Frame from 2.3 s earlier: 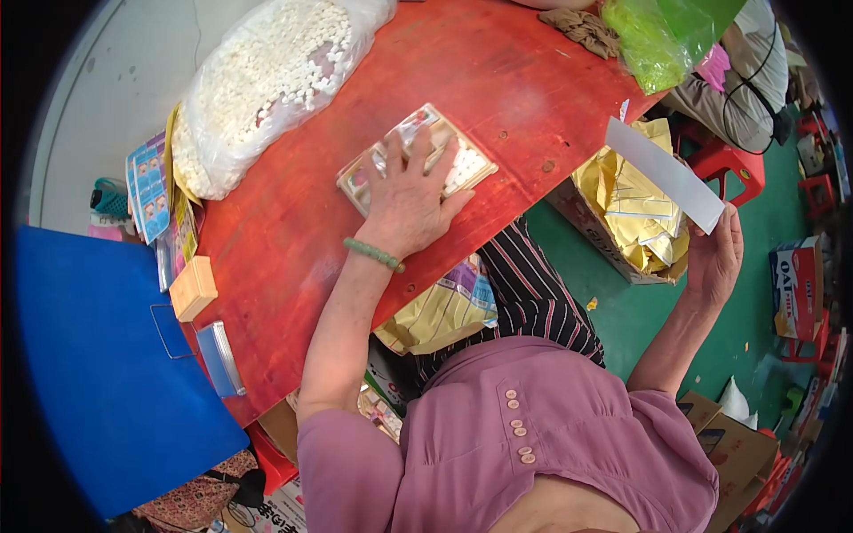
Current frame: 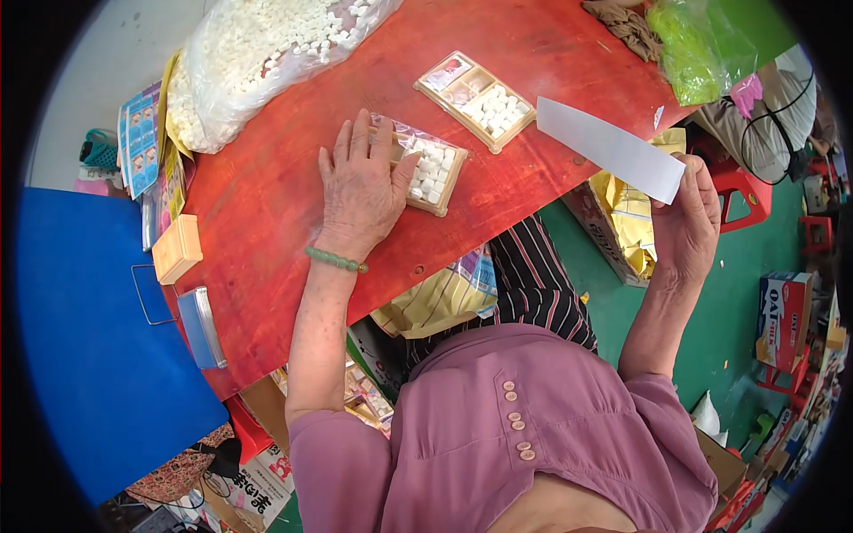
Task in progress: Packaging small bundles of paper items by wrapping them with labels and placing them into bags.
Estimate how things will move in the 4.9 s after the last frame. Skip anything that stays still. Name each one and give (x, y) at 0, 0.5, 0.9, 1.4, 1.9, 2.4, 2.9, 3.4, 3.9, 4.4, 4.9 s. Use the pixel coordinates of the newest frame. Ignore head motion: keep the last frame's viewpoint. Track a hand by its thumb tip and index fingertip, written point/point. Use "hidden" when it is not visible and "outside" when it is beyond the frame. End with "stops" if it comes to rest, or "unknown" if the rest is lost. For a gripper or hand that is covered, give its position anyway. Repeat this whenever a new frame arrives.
pink label strip with white back: (610, 149) (607, 151) (608, 149) (597, 106) (546, 74) (333, 193) (328, 266) (372, 236) (371, 198) (380, 198) (396, 171)
left hand: (412, 159)/(383, 123) (390, 161)/(380, 131) (381, 159)/(376, 131) (459, 174)/(445, 138) (418, 162)/(407, 155) (462, 297)/(358, 276) (300, 281)/(304, 251) (271, 287)/(284, 261) (305, 242)/(307, 226) (326, 240)/(323, 227) (350, 214)/(346, 214)
right hand: (691, 177)/(675, 162) (699, 181)/(684, 164) (699, 180)/(682, 160) (689, 130)/(673, 133) (674, 86)/(645, 70) (496, 173)/(464, 173) (542, 170)/(515, 133) (472, 180)/(456, 161) (440, 147)/(440, 156) (424, 166)/(437, 162) (421, 132)/(437, 128)

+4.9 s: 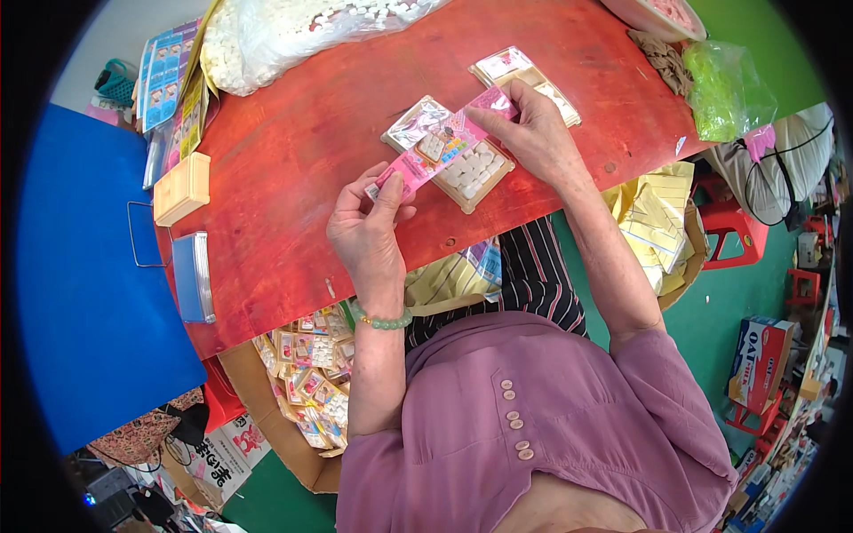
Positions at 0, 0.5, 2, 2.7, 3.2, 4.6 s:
beige candy tray with clear lid: (448, 152) (448, 152) (448, 152) (447, 154) (447, 154) (469, 201)
pink label strip with white back: (441, 143) (437, 138) (444, 136) (445, 136) (443, 137) (475, 186)
left hand: (389, 175)/(383, 175) (403, 166)/(391, 169) (416, 165)/(404, 180) (418, 151)/(402, 181) (427, 156)/(407, 175) (448, 195)/(419, 204)
right hand: (472, 111)/(485, 112) (467, 108)/(486, 106) (462, 118)/(488, 103) (460, 119)/(493, 104) (463, 119)/(495, 103) (494, 189)/(540, 136)

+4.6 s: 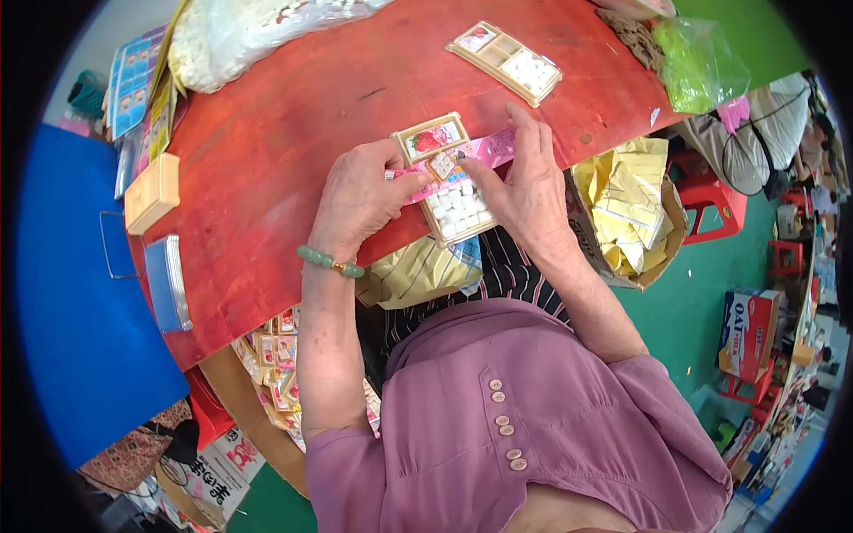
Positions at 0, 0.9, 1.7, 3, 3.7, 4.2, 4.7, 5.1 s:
beige candy tray with clear lid: (446, 177) (497, 193) (507, 212) (537, 298) (530, 330) (533, 324) (508, 304) (468, 265)
pink label strip with white back: (452, 163) (494, 184) (505, 208) (529, 310) (519, 346) (519, 344) (501, 326) (483, 274)
left hand: (424, 174)/(394, 185) (483, 185)/(447, 180) (486, 199)/(454, 185) (511, 302)/(517, 289) (510, 349)/(513, 285) (511, 354)/(512, 260) (499, 312)/(491, 261) (473, 305)/(453, 288)
right hand: (472, 165)/(515, 110) (521, 205)/(533, 200) (523, 223)/(509, 215) (550, 300)/(545, 289) (550, 333)/(530, 315) (542, 334)/(513, 303) (520, 318)/(512, 287) (492, 276)/(482, 258)

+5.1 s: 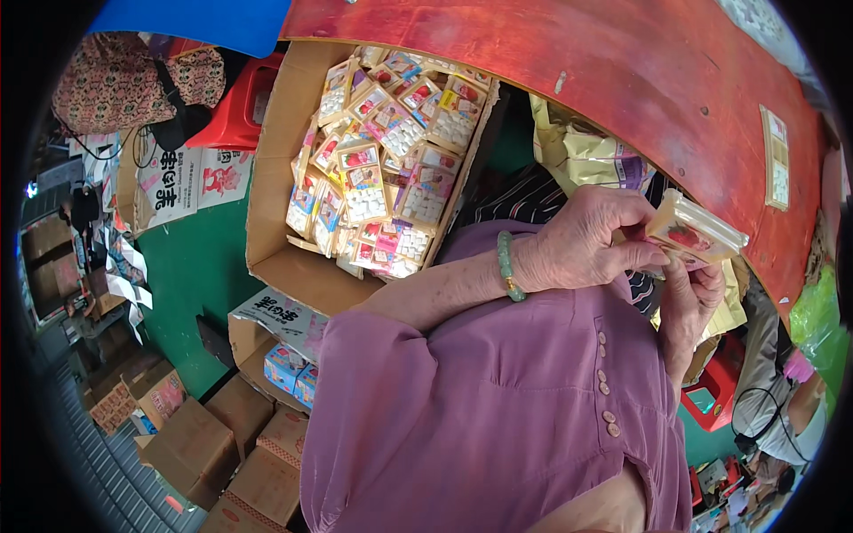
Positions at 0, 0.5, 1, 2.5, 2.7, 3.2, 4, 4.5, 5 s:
beige candy tray with clear lid: (686, 240) (510, 164) (364, 111) hidden hidden hidden hidden hidden hidden
beige candy tray with clear lid: (776, 157) (776, 157) (772, 164) (737, 140) (737, 140) (737, 140) hidden hidden hidden
pink label strip with white back: (680, 256) (511, 173) hidden hidden hidden hidden hidden hidden hidden
crumpled yellow label backing sheet: (586, 153) (586, 153) (586, 153) (550, 195) (554, 194) (553, 200) (552, 201) (561, 217) (569, 214)
left hand: (659, 268)/(656, 238) (491, 172)/(498, 160) (359, 124)/(346, 110) (515, 167)/(480, 142) (526, 156)/(516, 143) (520, 166)/(525, 156) (528, 150)/(538, 144) (589, 172)/(580, 151) (591, 155)/(586, 142)
right hand: (674, 264)/(682, 245) (639, 248)/(651, 205) (765, 200)/(785, 199) (572, 262)/(590, 221) (574, 264)/(593, 224) (585, 256)/(601, 223) (564, 251)/(585, 206) (559, 242)/(568, 203) (588, 225)/(592, 212)

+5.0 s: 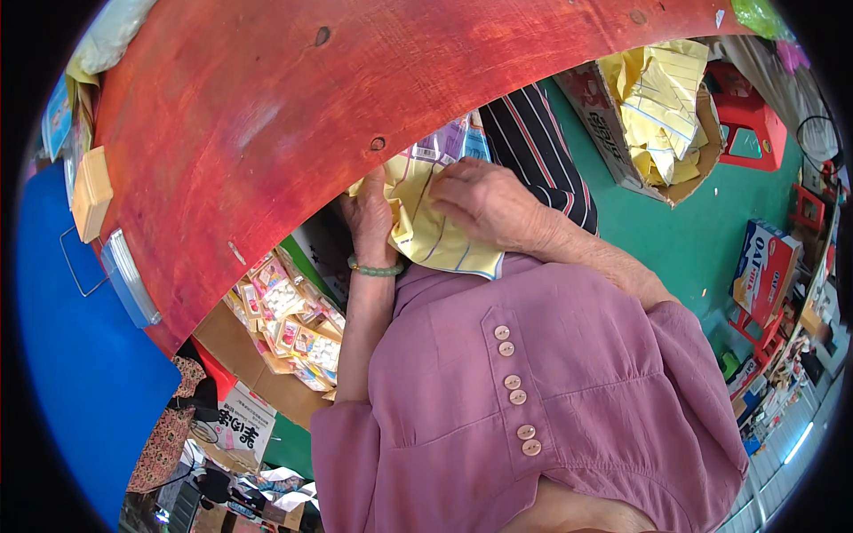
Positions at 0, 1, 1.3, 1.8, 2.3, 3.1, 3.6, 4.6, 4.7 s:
crumpled yellow label backing sheet: (429, 207) (433, 215) (436, 218) (442, 215) (444, 212) (448, 208) (449, 200) (454, 193) (452, 194)
left hand: (378, 155)/(370, 143) (392, 177)/(374, 153) (401, 177)/(367, 150) (413, 176)/(378, 148) (415, 173)/(387, 151) (421, 176)/(398, 155) (434, 176)/(419, 157) (428, 174)/(412, 154) (426, 173)/(408, 154)
right hand: (440, 210)/(433, 194) (407, 162)/(396, 149) (416, 165)/(402, 148) (431, 161)/(415, 150) (437, 166)/(421, 149) (433, 162)/(431, 148) (450, 168)/(442, 153) (438, 163)/(434, 153) (436, 163)/(432, 153)

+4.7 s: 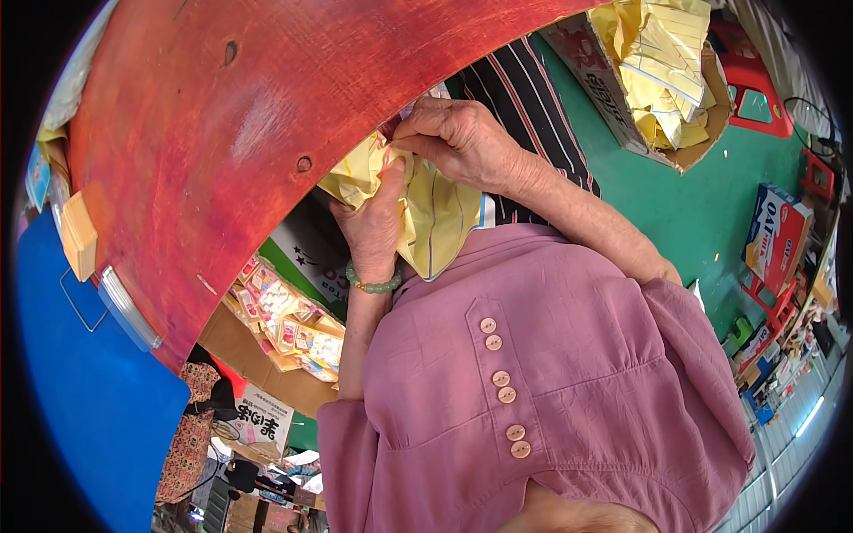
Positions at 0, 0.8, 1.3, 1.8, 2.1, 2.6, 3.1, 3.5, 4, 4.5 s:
pink label strip with white back: (389, 128) (389, 127) (396, 126) (438, 91) (560, 23) (626, 52) (585, 90) (482, 188) (465, 166) (485, 196)
crumpled yellow label backing sheet: (416, 193) (409, 198) (408, 197) (410, 190) (411, 178) (411, 183) (436, 250) stops
left hand: (399, 163)/(377, 143) (395, 169)/(346, 142) (385, 170)/(344, 146) (365, 170)/(332, 145) (360, 158)/(330, 134) (329, 152)/(326, 136) (300, 236)/(285, 217) (346, 140)/(442, 157) (383, 149)/(416, 144) (501, 213)/(499, 197)
right hand: (406, 151)/(402, 141) (399, 135)/(397, 145) (407, 120)/(408, 134) (457, 69)/(451, 82) (601, 19)/(591, 17) (675, 83)/(665, 79) (664, 119)/(654, 128) (598, 265)/(606, 259) (605, 273)/(610, 239) (539, 232)/(531, 156)

